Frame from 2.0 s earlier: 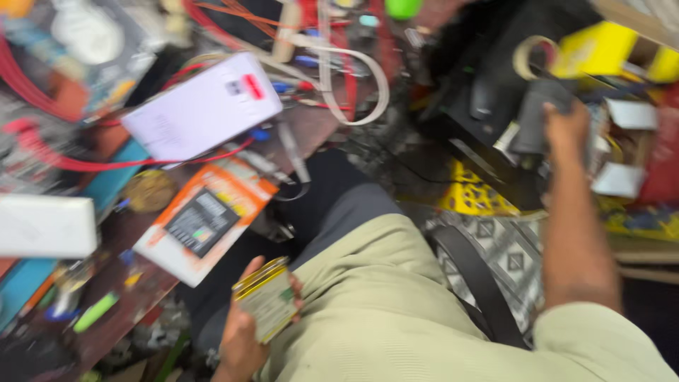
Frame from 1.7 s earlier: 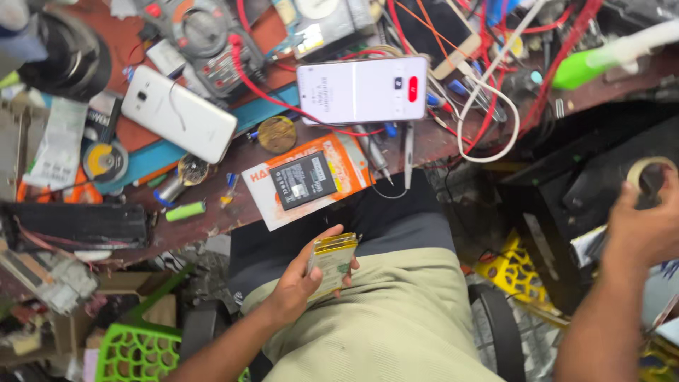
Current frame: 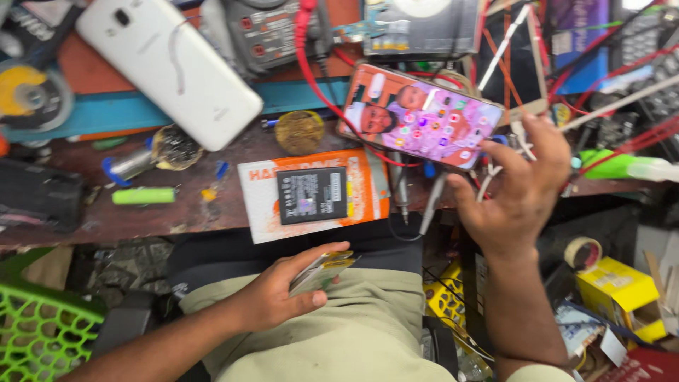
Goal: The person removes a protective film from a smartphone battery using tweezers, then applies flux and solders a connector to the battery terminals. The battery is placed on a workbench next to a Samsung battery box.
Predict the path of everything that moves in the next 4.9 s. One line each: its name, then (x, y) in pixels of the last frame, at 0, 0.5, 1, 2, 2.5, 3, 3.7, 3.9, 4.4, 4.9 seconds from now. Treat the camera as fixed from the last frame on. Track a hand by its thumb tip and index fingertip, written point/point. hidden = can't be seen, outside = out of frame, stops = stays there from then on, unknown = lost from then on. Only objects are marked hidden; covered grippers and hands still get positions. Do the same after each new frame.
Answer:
smartphone with lit screen: (421, 116) (413, 116) (468, 85) (456, 92) (455, 93) (452, 106) stops
silver Realme battery with green sticker: (321, 275) (322, 274) (325, 281) (318, 266) (317, 268) (316, 268) (318, 269) (315, 278) (313, 284) (333, 317)
stack of silver phone batteries: (319, 265) (319, 264) (322, 270) (314, 255) (314, 257) (314, 257) (315, 258) (321, 254) (301, 273) (313, 284)
left hand: (326, 302)/(344, 246) (330, 301)/(348, 243) (334, 308)/(351, 249) (322, 287)/(336, 239) (321, 289)/(335, 242) (320, 288)/(333, 241) (314, 283)/(334, 242) (289, 262)/(329, 238) (285, 268)/(320, 220) (284, 277)/(328, 220)
right hand: (439, 171)/(483, 140) (427, 144)/(449, 98) (421, 122)/(516, 114) (401, 124)/(511, 79) (400, 134)/(488, 84) (439, 145)/(500, 117) (442, 222)/(474, 193) (364, 304)/(386, 299) (303, 324)/(312, 292) (313, 345)/(423, 305)

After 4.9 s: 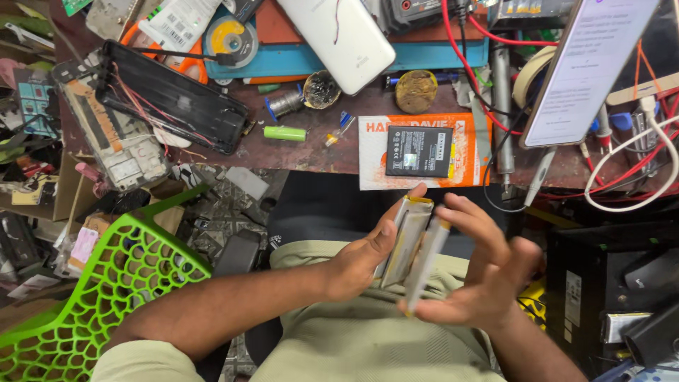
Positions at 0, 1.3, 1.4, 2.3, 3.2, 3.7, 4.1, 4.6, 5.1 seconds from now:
silver Realme battery with green sticker: (426, 263) (491, 207) (513, 199) (573, 179) (526, 182) (398, 225) (374, 216) (361, 206) (366, 211)
stack of silver phone batteries: (403, 240) (415, 209) (416, 205) (410, 217) (385, 202) (386, 179) (374, 171) (362, 161) (368, 166)
left hand: (383, 221)/(420, 189) (421, 218)/(430, 165) (417, 212)/(429, 160) (412, 229)/(429, 194) (394, 211)/(397, 176) (368, 223)/(385, 163) (371, 196)/(385, 171) (370, 195)/(371, 170) (380, 204)/(376, 172)
right hand: (396, 299)/(535, 244) (488, 225)/(508, 189) (533, 219)/(536, 192) (597, 199)/(617, 149) (553, 193)/(558, 167) (395, 267)/(384, 261) (366, 283)/(375, 280) (359, 210)/(358, 188) (367, 197)/(366, 169)

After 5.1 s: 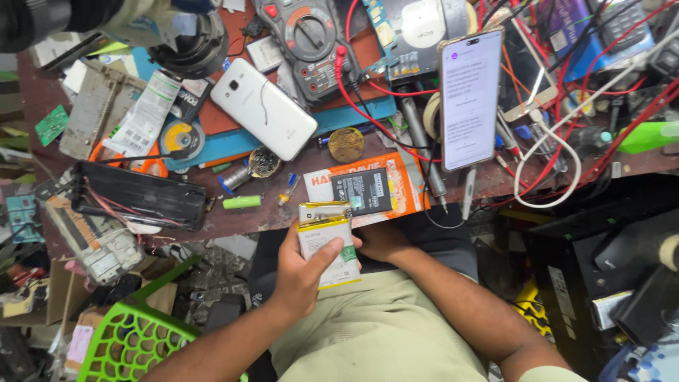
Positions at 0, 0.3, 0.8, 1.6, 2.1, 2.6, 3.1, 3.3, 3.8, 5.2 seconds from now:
silver Realme battery with green sticker: (329, 254) (332, 251) (332, 253) (344, 273) (356, 284) (374, 277) (356, 273) (340, 255) (335, 240) (411, 213)
stack of silver phone batteries: (323, 213) (325, 211) (325, 211) (354, 234) (378, 250) (396, 249) (370, 234) (338, 214) (293, 218) (303, 217)
left hand: (340, 245)/(332, 216) (343, 248)/(334, 214) (310, 236)/(346, 220) (311, 249)/(354, 234) (333, 268)/(366, 252) (356, 269)/(382, 253) (326, 247)/(364, 236) (302, 230)/(349, 217) (302, 234)/(322, 193) (322, 244)/(286, 182)
right hand: (338, 239)/(332, 213) (336, 239)/(330, 219) (340, 232)/(333, 214) (341, 240)/(334, 217) (343, 264)/(341, 258) (348, 245)/(340, 237) (351, 290)/(339, 278) (335, 302)/(326, 282) (340, 276)/(360, 184) (443, 204)/(376, 183)

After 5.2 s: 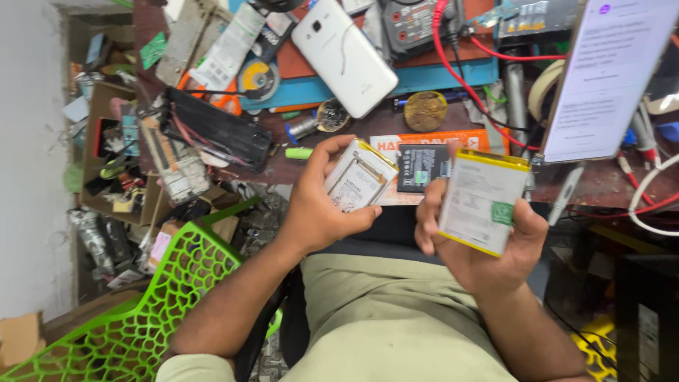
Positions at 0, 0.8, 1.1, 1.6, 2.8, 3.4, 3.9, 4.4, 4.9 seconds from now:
silver Realme battery with green sticker: (483, 202) (431, 198) (431, 198) (418, 229) (420, 212) (361, 271) (487, 214) (433, 234) (423, 228)
stack of silver phone batteries: (359, 178) (303, 43) (264, 77) stops
strip of yellow protective film: hidden hidden hidden hidden (366, 173) (366, 220) (367, 257) hidden hidden
left hand: (374, 212)/(350, 140) (308, 64)/(276, 6) (314, 72)/(303, 48) (406, 215)/(397, 202) (336, 149)/(328, 149) (303, 163)/(316, 193) (421, 301)/(386, 262) (402, 236)/(395, 223) (395, 216)/(389, 218)
right hand: (529, 199)/(450, 159) (451, 202)/(439, 168) (452, 207)/(441, 173) (418, 228)/(418, 205) (430, 212)/(438, 186) (385, 282)/(367, 267) (513, 212)/(498, 179) (443, 235)/(445, 222) (435, 247)/(441, 221)

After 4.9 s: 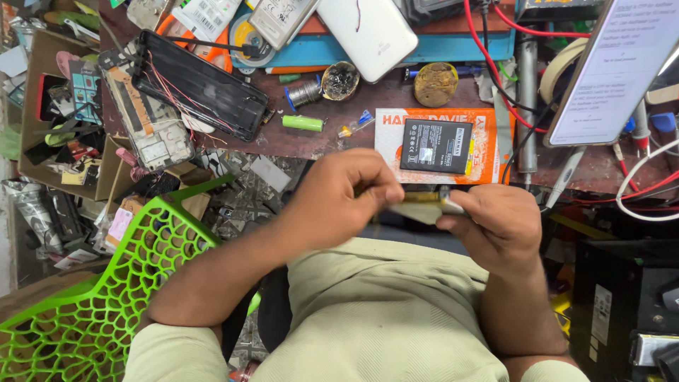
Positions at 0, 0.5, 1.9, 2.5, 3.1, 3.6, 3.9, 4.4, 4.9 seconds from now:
silver Realme battery with green sticker: (424, 205) (435, 199) (439, 186) (458, 203) (477, 204) (475, 215) (472, 206) (484, 196) (415, 200)
strip of yellow protective film: hidden hidden hidden (379, 192) (395, 218) (409, 240) (388, 229) (361, 214) (341, 204)
left hand: (396, 192)/(390, 195) (419, 206)/(412, 182) (418, 158)/(419, 156) (440, 217)/(446, 189) (436, 208)/(434, 197) (432, 203)/(426, 203) (392, 164)/(427, 142) (379, 189)/(414, 178) (315, 216)/(326, 206)
right hand: (434, 225)/(443, 199) (439, 213)/(450, 190) (441, 189)/(451, 165) (466, 209)/(459, 193) (487, 218)/(477, 198) (473, 230)/(468, 208) (484, 221)/(472, 201) (499, 208)/(489, 189) (432, 205)/(427, 192)

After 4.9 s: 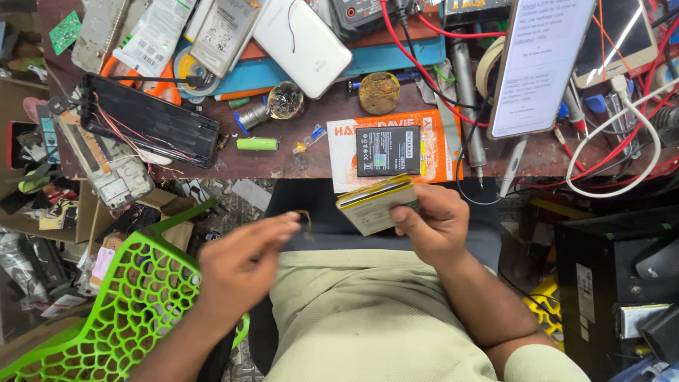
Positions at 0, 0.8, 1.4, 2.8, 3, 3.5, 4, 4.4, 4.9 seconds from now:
silver Realme battery with green sticker: (379, 206) (351, 210) (344, 223) (368, 231) (359, 240) (356, 246) (360, 251) (386, 279) (356, 243)
metal tweezers: hidden hidden hidden hidden (502, 221) (451, 280) (458, 282) (486, 283) (454, 271)
left hand: (281, 234)/(290, 222) (175, 200)/(170, 199) (329, 215)/(327, 211) (362, 224)/(358, 204) (355, 236)/(350, 216) (360, 263)/(341, 237) (360, 268)/(347, 244) (383, 287)/(377, 270) (353, 255)/(347, 232)
right hand: (395, 208)/(390, 197) (373, 216)/(369, 197) (406, 223)/(403, 208) unknown

